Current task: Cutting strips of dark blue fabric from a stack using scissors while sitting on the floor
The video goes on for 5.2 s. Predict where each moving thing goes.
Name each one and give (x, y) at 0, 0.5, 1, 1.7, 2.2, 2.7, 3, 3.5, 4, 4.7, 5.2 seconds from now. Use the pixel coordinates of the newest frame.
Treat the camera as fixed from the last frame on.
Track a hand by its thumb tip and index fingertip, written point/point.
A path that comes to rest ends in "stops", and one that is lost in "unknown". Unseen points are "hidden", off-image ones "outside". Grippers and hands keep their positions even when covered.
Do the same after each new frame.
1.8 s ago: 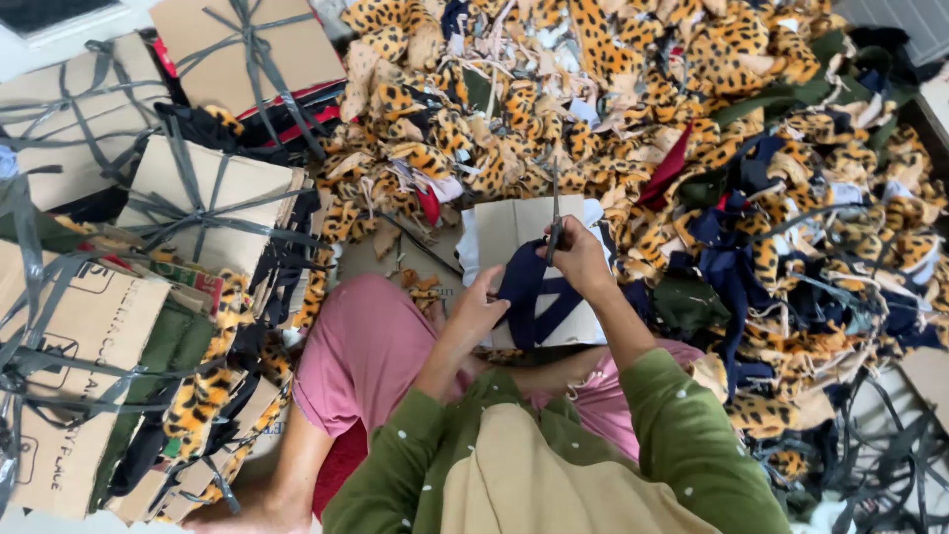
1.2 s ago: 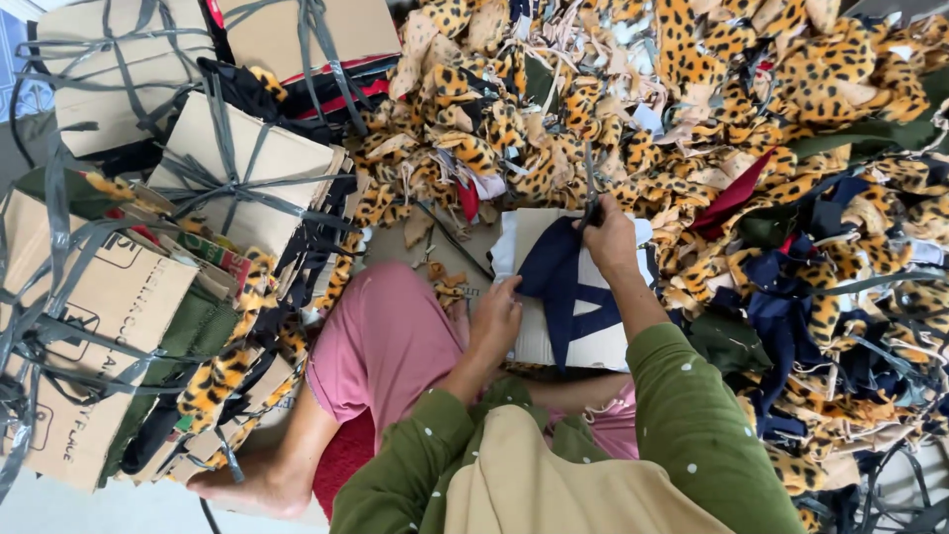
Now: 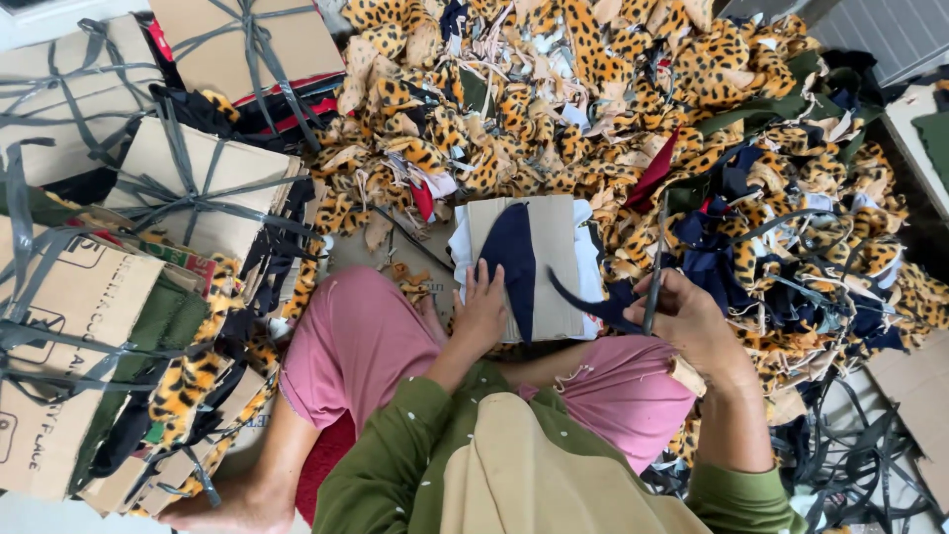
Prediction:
black-handled scissors: (654, 285) (609, 262) (619, 254) (559, 338) (588, 348) (585, 345) (585, 345) (564, 333) (556, 328) (592, 284) (591, 266)
tapered navy fabric strip: (590, 306) (586, 319) (546, 313) (530, 309) (544, 298) (546, 316) (541, 336) (537, 328) (536, 330) (527, 316) (534, 322)
left hand: (501, 309)/(499, 267) (561, 324)/(566, 304) (543, 313)/(547, 306) (524, 313)/(527, 311) (539, 337)/(531, 284) (558, 342)/(564, 300) (552, 330)/(564, 327) (550, 331)/(562, 326) (548, 330)/(544, 340) (529, 314)/(526, 298) (545, 328)/(533, 304)
right hand: (624, 320)/(634, 292) (588, 305)/(596, 285) (591, 286)/(607, 264) (573, 374)/(540, 356) (621, 397)/(566, 374) (618, 392)/(564, 371) (617, 388)/(561, 369) (587, 376)/(560, 371) (568, 369)/(558, 366) (560, 319)/(570, 287) (577, 297)/(581, 276)

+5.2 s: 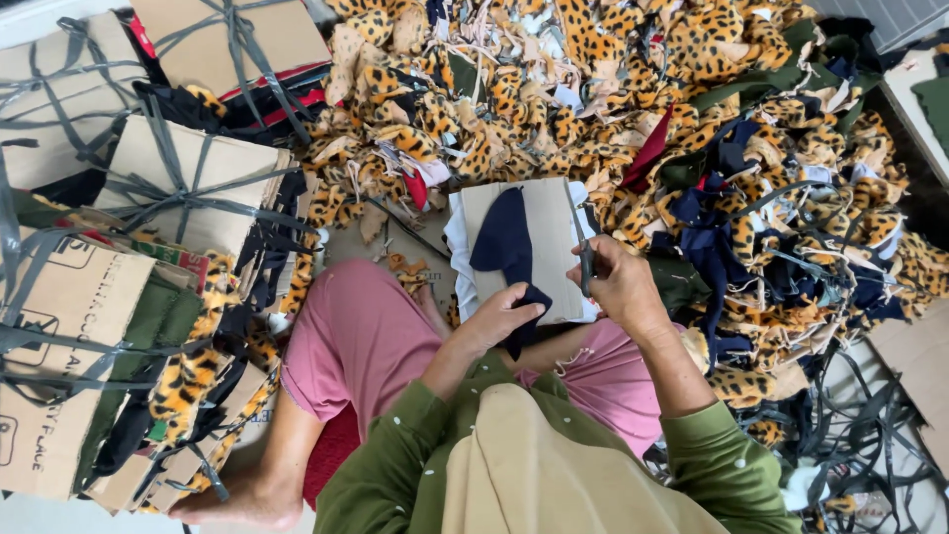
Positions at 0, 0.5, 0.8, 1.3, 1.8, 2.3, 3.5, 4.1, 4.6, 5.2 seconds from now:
black-handled scissors: (583, 245) (595, 256) (592, 248) (549, 188) (533, 229) (572, 230) (601, 231) (731, 302) (614, 337) (713, 279)
tapered navy fabric strip: (529, 306) (540, 299) (557, 290) (543, 261) (538, 235) stops
short straight navy fabric strip: hidden hidden hidden hidden (519, 289) (548, 294) (563, 227) stops
long branching navy fabric scrap: (710, 260) (710, 260) (710, 260) (710, 260) (710, 260) (710, 260) (710, 260) (717, 274) (676, 290) (653, 281)
left hand: (540, 310)/(527, 287) (554, 314)/(554, 295) (556, 312)/(554, 292) (525, 309)/(520, 305) (517, 289)/(522, 283) (547, 317)/(550, 309) (557, 319)/(563, 316) (651, 327)/(655, 320) (639, 320)/(639, 303) (606, 351)/(608, 333)
right hand: (570, 277)/(573, 256) (564, 292)/(573, 268) (576, 275)/(580, 251) (555, 215)/(556, 193) (519, 262)/(525, 245) (558, 265)/(565, 243) (590, 241)/(606, 230) (709, 311)/(731, 306) (594, 355)/(614, 333) (687, 276)/(714, 266)

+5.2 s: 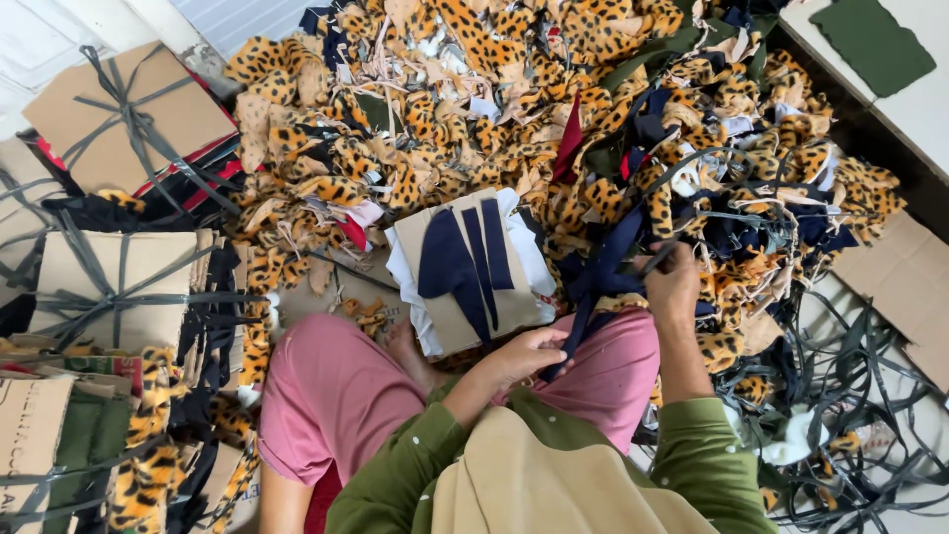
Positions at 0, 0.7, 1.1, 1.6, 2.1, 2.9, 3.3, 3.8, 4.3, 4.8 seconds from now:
black-handled scissors: (657, 260) (609, 264) (604, 255) (529, 361) (601, 357) (521, 322) (519, 331) (526, 345) (553, 358) (557, 339)
long branching navy fabric scrap: (599, 276) (595, 277) (584, 282) (591, 281) (560, 303) (558, 293) (560, 297) (563, 301) (574, 309) (580, 306)
left hand: (568, 356)/(570, 335) (559, 345)/(561, 323) (531, 330)/(533, 316) (533, 330)/(538, 313) (478, 315)/(481, 292) (431, 305)/(425, 284) (421, 305)/(416, 284) (478, 334)/(477, 296) (543, 334)/(549, 340) (548, 342)/(564, 328)
right hand: (632, 262)/(655, 247) (626, 289)/(622, 265) (622, 286)/(619, 256) (540, 370)/(531, 347) (587, 395)/(587, 383) (521, 335)/(511, 340) (513, 357)/(502, 353) (524, 387)/(515, 367) (561, 408)/(531, 383) (563, 365)/(551, 372)

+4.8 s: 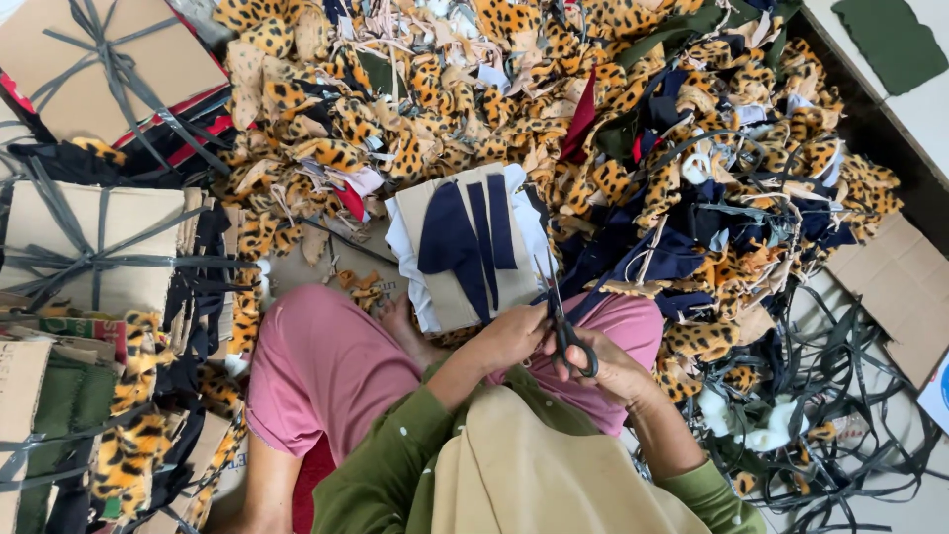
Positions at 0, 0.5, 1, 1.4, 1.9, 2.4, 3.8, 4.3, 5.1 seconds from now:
black-handled scissors: (559, 319) (564, 319) (568, 323) (588, 291) (559, 302) (613, 245) (551, 255) (535, 266) (424, 296)
long branching navy fabric scrap: (578, 288) (576, 296) (562, 305) (551, 308) (539, 312) (542, 309) (526, 325) stops
left hand: (546, 322)/(562, 308) (537, 320)/(552, 302) (548, 349)/(544, 358) (533, 330)/(543, 315) (521, 328)/(526, 319) (510, 332)/(508, 315) (396, 297)/(398, 283) (406, 299)/(407, 287) (365, 304)/(358, 291)
right hand: (565, 346)/(550, 352) (584, 338)/(557, 353) (560, 353)/(564, 359) (548, 330)/(563, 296) (530, 332)/(536, 308) (564, 286)/(574, 258) (539, 274)/(542, 256) (533, 282)/(535, 258) (461, 312)/(443, 290)

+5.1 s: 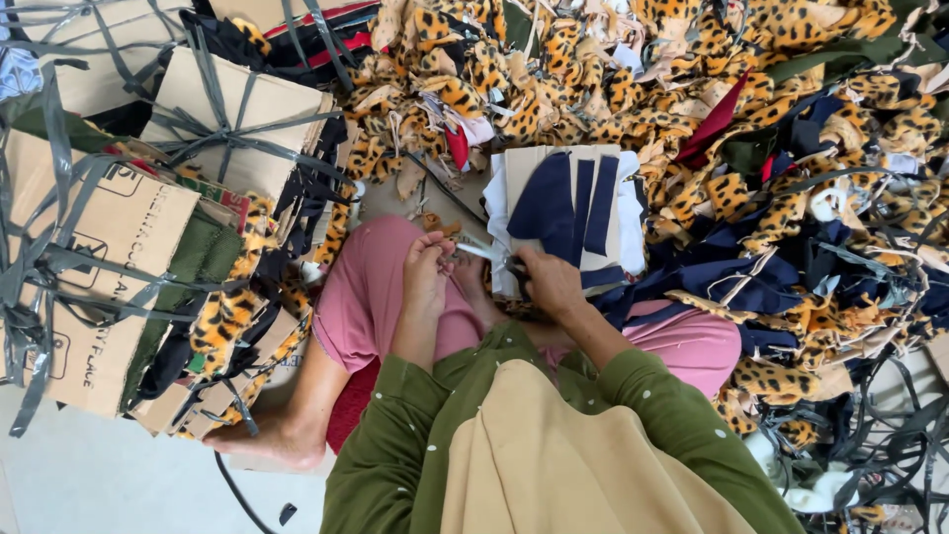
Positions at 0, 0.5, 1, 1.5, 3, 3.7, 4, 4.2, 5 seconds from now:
black-handled scissors: (501, 258) (646, 287) (636, 329) (715, 357) (636, 359) (840, 364) (853, 325) (702, 380) (650, 317)
long branching navy fabric scrap: (615, 304) (615, 312) (643, 320) (658, 330) (652, 333) (733, 374) (730, 320) (680, 285) (646, 277)
left hand: (442, 250)/(439, 235) (534, 285)/(540, 272) (595, 338)/(613, 305) (610, 358)/(615, 350) (605, 355)/(623, 341) (652, 367)/(662, 358) (643, 333)/(683, 302) (603, 310)/(597, 300) (572, 300)/(578, 291)
right hand: (532, 283)/(521, 257) (629, 314)/(650, 294) (614, 360)/(627, 334) (683, 372)/(698, 351) (610, 393)/(612, 372) (806, 408)/(793, 379) (807, 329)/(833, 311) (685, 412)/(670, 401) (630, 362)/(627, 339)

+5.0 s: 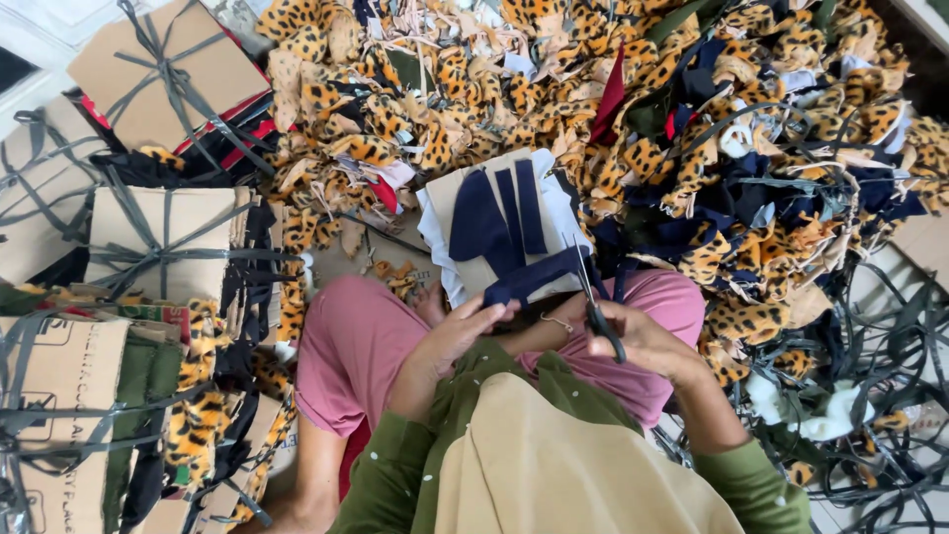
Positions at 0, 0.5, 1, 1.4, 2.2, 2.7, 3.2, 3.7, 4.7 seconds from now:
black-handled scissors: (592, 301) (619, 343) (605, 362) (596, 315) (599, 312) (605, 310) (606, 310) (696, 269) (626, 202)
long branching navy fabric scrap: (546, 273) (588, 297) (592, 313) (595, 306) (601, 297) (605, 302) (608, 310) (618, 297) (602, 305)
left hand: (510, 309)/(518, 297) (528, 308)/(506, 245) (571, 327)/(586, 311) (578, 323)/(594, 291) (592, 334)/(585, 330) (591, 327)/(591, 328) (591, 354)/(597, 345) (605, 310)/(584, 317) (563, 261)/(565, 232)
right hand: (584, 350)/(579, 328) (605, 398)/(610, 370) (597, 414)/(596, 387) (596, 358)/(579, 348) (608, 340)/(587, 341) (617, 339)/(592, 342) (626, 326)/(595, 340) (633, 303)/(654, 273) (591, 229)/(607, 205)

